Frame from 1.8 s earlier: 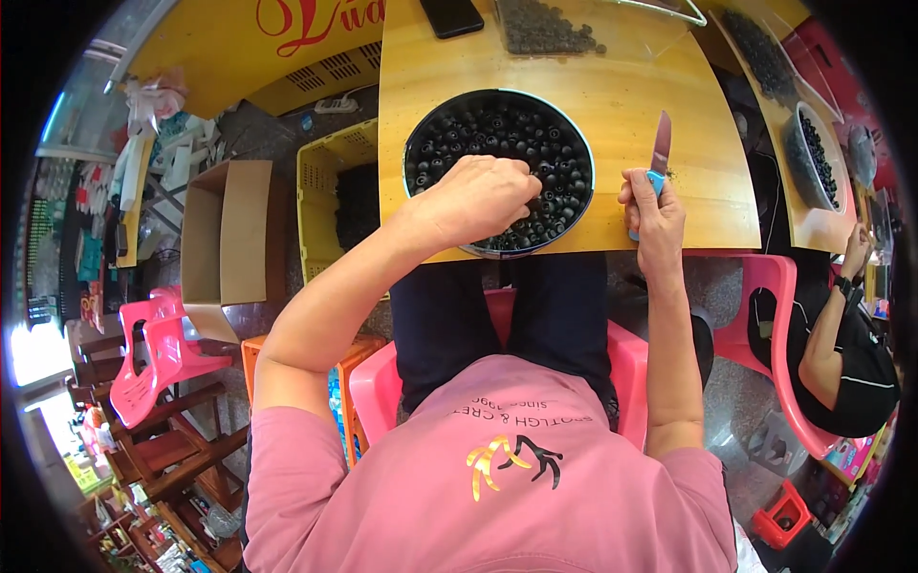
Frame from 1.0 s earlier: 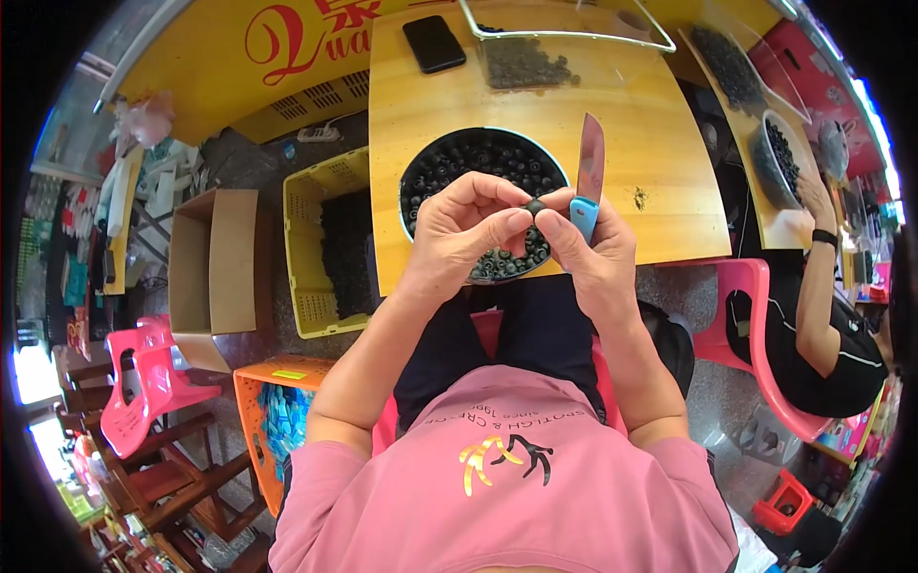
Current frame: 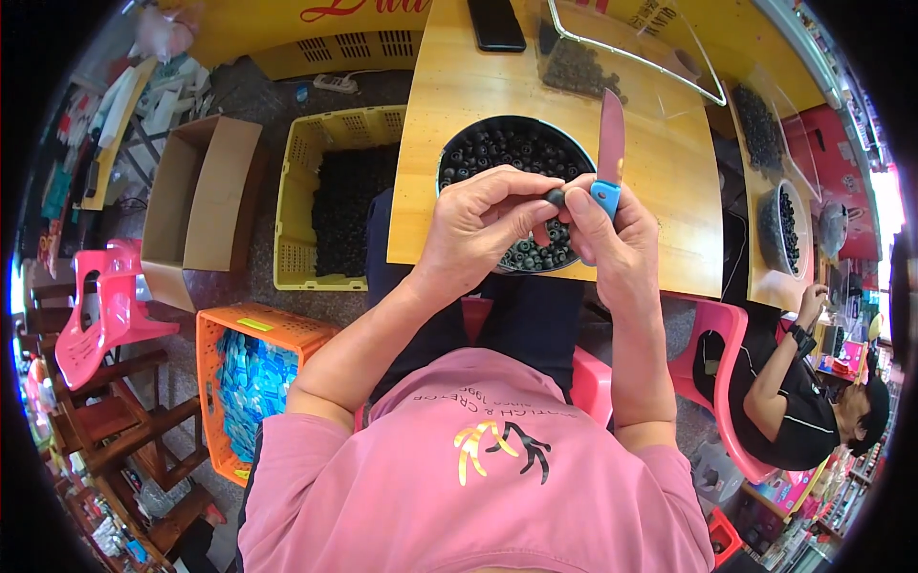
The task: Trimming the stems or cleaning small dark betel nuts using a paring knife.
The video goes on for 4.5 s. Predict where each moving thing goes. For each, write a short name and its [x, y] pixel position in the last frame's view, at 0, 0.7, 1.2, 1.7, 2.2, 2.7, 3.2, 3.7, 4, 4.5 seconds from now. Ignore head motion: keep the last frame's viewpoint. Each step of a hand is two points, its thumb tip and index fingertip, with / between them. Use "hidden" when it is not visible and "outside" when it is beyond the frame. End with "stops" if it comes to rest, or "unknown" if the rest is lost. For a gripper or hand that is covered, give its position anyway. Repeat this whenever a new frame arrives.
paring knife with blue handle: [607, 179] [579, 209] [593, 187] [603, 198] [640, 194] [640, 214] [632, 211] [626, 206] [622, 204] [628, 198]
left hand: [546, 212]/[560, 185] [554, 209]/[560, 190] [553, 224]/[558, 206] [546, 228]/[559, 204] [371, 163]/[364, 147] [526, 223]/[527, 214] [531, 221]/[534, 216] [534, 222]/[537, 211] [571, 205]/[568, 191] [578, 212]/[573, 193]
right hand: [576, 195]/[567, 190] [580, 215]/[584, 198] [596, 200]/[597, 189] [581, 207]/[560, 203] [616, 199]/[599, 197] [618, 220]/[603, 217] [612, 215]/[597, 213] [608, 212]/[596, 210] [604, 209]/[594, 204] [602, 205]/[592, 197]

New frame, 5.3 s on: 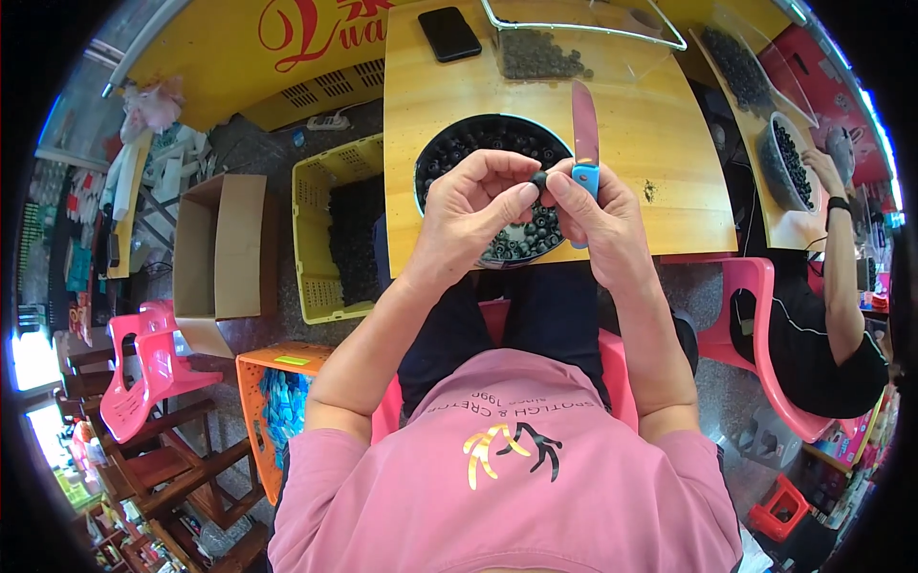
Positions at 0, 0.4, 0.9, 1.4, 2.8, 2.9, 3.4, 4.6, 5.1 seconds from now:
paring knife with blue handle: [585, 165] [579, 166] [569, 170] [570, 168] [544, 201] [543, 201] [573, 179] [581, 180] [586, 179]
small dark betel nut: [541, 180] [535, 182] [523, 195] [522, 198] [521, 189] [520, 189] [362, 180] hidden hidden
left hand: [532, 191]/[536, 167] [532, 195]/[534, 174] [519, 207]/[524, 188] [515, 212]/[520, 191] [520, 205]/[516, 187] [519, 206]/[515, 188] [366, 194]/[357, 183] [537, 197]/[536, 176] [544, 200]/[537, 182]
right hand: [556, 182]/[550, 182] [548, 179]/[545, 181] [543, 186]/[539, 190] [538, 186]/[536, 195] [545, 212]/[546, 191] [545, 212]/[546, 191] [569, 193]/[566, 183] [557, 197]/[550, 179] [556, 196]/[555, 189]

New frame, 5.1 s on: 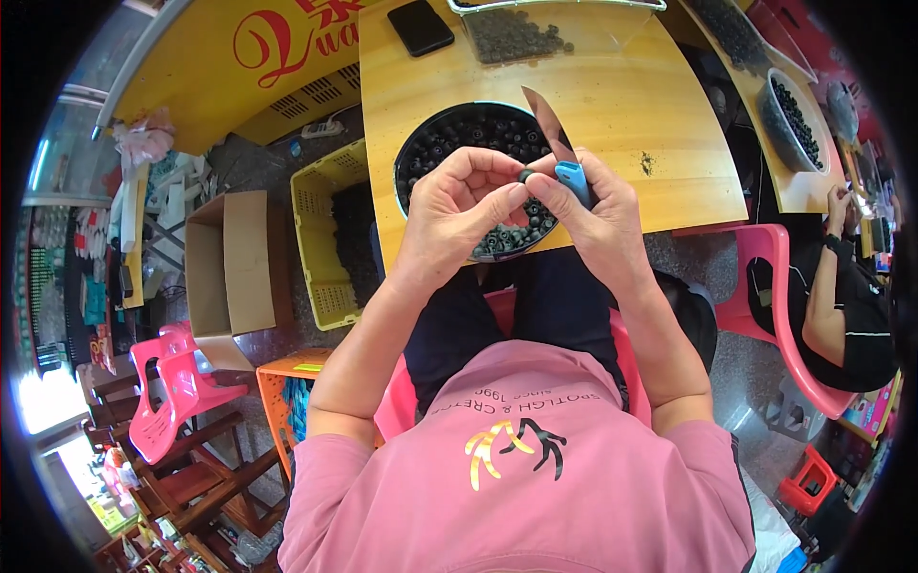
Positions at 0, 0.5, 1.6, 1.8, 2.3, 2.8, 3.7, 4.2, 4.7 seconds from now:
paring knife with blue handle: [567, 160] [577, 160] [546, 178] [538, 183] [533, 176] [612, 151] [617, 165] [573, 154] [570, 152]
small dark betel nut: [525, 176] [528, 183] [501, 170] [504, 172] [502, 194] [329, 222] hidden hidden hidden
left hand: [524, 189]/[517, 170] [520, 194]/[520, 177] [499, 188]/[499, 169] [499, 187]/[499, 168] [500, 212]/[496, 191] [329, 230]/[322, 216] [517, 206]/[518, 193] [525, 178]/[524, 147] [522, 177]/[519, 156]
right hand: [536, 183]/[536, 175] [543, 182]/[535, 176] [532, 191]/[528, 185] [529, 198]/[529, 184] [526, 193]/[522, 185] [593, 161]/[576, 160] [601, 172]/[585, 171] [543, 176]/[539, 157] [540, 174]/[538, 162]

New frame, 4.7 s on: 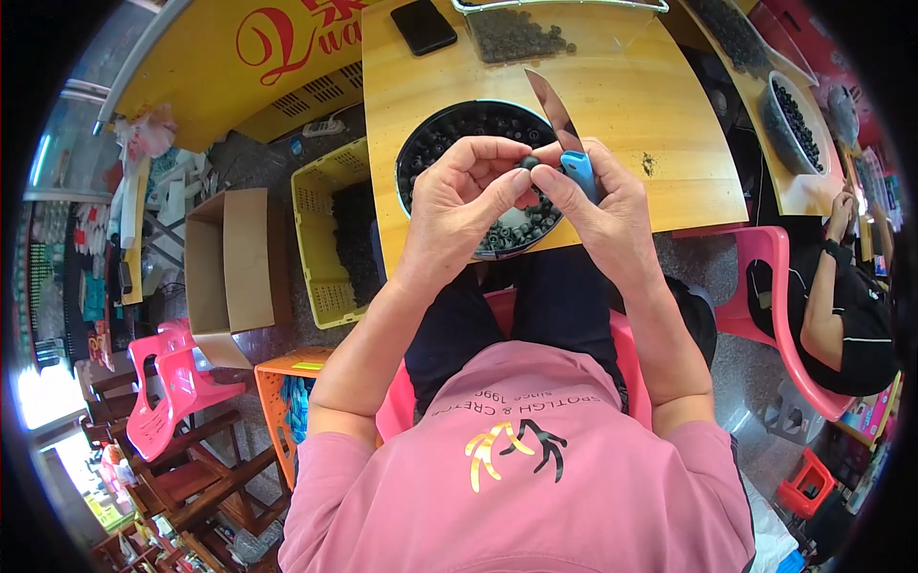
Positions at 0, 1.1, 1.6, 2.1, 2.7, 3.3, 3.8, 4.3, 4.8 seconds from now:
paring knife with blue handle: [572, 150] [563, 161] [542, 172] [539, 171] [532, 185] [555, 163] [553, 165] [559, 156] [558, 155]
small dark betel nut: [529, 165] [501, 163] [508, 166] [498, 162] [491, 180] [503, 180] [508, 187] stops
left hand: [525, 175]/[522, 154] [493, 172]/[494, 158] [500, 177]/[502, 160] [494, 175]/[492, 157] [488, 192]/[484, 171] [498, 202]/[488, 175] [504, 211]/[496, 181] [497, 199]/[504, 177] [508, 207]/[507, 177]
right hand: [543, 173]/[540, 160] [550, 174]/[529, 165] [532, 185]/[517, 179] [530, 189]/[515, 162] [523, 197]/[504, 186] [521, 186]/[517, 189] [534, 180]/[520, 197] [541, 169]/[521, 186] [537, 167]/[521, 187]

